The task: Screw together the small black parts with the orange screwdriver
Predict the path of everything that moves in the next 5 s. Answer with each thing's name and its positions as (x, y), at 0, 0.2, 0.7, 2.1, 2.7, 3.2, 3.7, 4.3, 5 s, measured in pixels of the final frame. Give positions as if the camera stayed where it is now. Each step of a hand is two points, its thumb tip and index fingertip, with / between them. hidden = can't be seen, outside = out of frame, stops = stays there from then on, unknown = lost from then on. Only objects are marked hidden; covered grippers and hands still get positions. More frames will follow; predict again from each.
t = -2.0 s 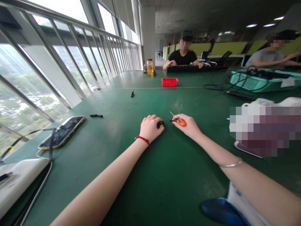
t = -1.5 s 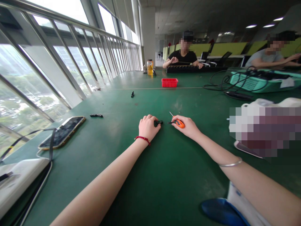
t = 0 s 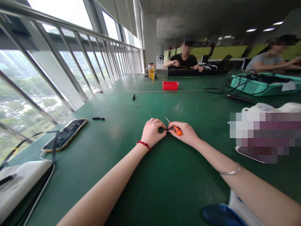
orange screwdriver: (175, 129) (177, 126) (177, 126) (177, 127) (177, 127) (178, 127) (187, 114) (188, 118) (187, 117)
small black plastic part: (163, 130) (161, 129) (134, 129) (100, 135) (130, 130) (169, 130) (161, 129) stops
left hand: (165, 131)/(166, 130) (163, 130)/(163, 130) (138, 130)/(137, 131) (100, 136)/(97, 136) (132, 131)/(129, 130) (170, 131)/(169, 129) (164, 131)/(163, 131) stops
right hand: (171, 132)/(169, 130) (172, 129)/(171, 128) (173, 129)/(171, 129) (173, 130)/(171, 129) (172, 130)/(171, 129) (173, 129)/(171, 127) (181, 119)/(181, 115) (181, 118)/(183, 122) (179, 118)/(183, 121)

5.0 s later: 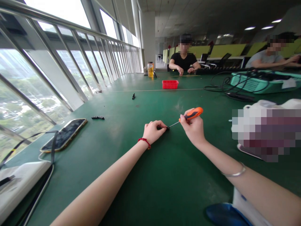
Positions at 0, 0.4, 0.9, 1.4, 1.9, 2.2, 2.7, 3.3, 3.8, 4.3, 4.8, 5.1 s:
right hand: (181, 116)/(184, 119) (180, 115)/(184, 119) (180, 119)/(185, 114) (178, 117)/(187, 116) (179, 121)/(185, 115) (178, 118)/(183, 120) (180, 117)/(184, 117) (180, 118)/(185, 116) (179, 118)/(184, 115) (179, 117)/(183, 113) (180, 117)/(184, 113) (180, 117)/(182, 118)

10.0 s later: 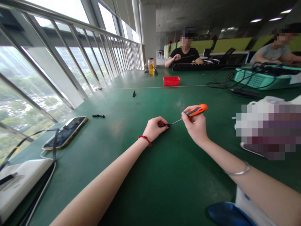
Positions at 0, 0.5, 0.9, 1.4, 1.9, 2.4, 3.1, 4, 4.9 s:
orange screwdriver: (192, 113) (192, 112) (192, 114) (191, 115) (191, 113) (193, 116) (193, 120) (189, 114) (189, 114)
right hand: (182, 115)/(185, 114) (181, 115)/(187, 111) (182, 117)/(187, 111) (181, 118)/(186, 115) (182, 116)/(185, 113) (183, 115)/(186, 118) (180, 116)/(184, 120) (180, 118)/(187, 112) (179, 117)/(185, 115)

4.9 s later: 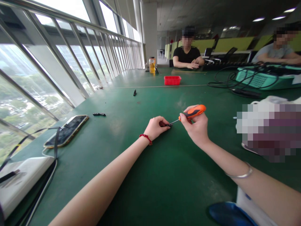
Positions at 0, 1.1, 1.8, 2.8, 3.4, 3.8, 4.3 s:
orange screwdriver: (190, 114) (191, 115) (192, 117) (192, 119) (192, 119) (193, 123) (192, 122)

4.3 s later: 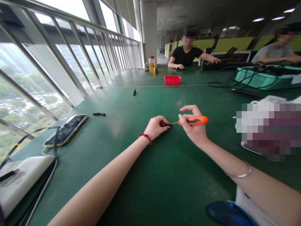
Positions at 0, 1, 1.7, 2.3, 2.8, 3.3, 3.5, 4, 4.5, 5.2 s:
orange screwdriver: (192, 121) (179, 124) (178, 125) (178, 125) (179, 125) (178, 124) (183, 119) (192, 111) (190, 111) (191, 119)
right hand: (180, 116)/(183, 114) (173, 126)/(172, 124) (175, 127)/(171, 125) (174, 127)/(171, 125) (173, 126)/(172, 124) (173, 127)/(172, 125) (179, 121)/(175, 116) (182, 112)/(184, 115) (181, 113)/(183, 115) (180, 113)/(184, 114)

